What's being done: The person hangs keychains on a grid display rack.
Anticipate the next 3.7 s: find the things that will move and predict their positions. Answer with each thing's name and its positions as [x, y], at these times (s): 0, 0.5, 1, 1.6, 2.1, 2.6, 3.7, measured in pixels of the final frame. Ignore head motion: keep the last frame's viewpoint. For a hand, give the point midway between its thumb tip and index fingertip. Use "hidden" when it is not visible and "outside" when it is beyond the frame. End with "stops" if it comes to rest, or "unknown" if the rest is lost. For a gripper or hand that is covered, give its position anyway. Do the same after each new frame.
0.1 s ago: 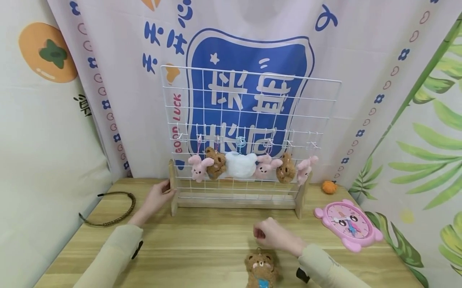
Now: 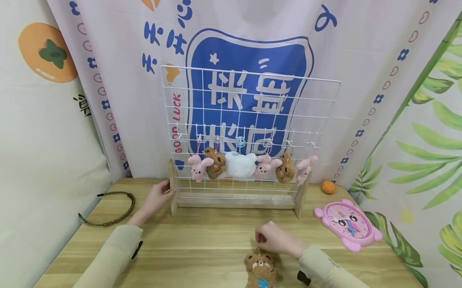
brown plush bear keychain with blue bow: [261, 271] [260, 271] [260, 268] [234, 230] [211, 189] [190, 175] [179, 167]
right hand: [252, 241] [253, 244] [248, 233] [235, 212] [206, 163] [179, 140] [175, 135]

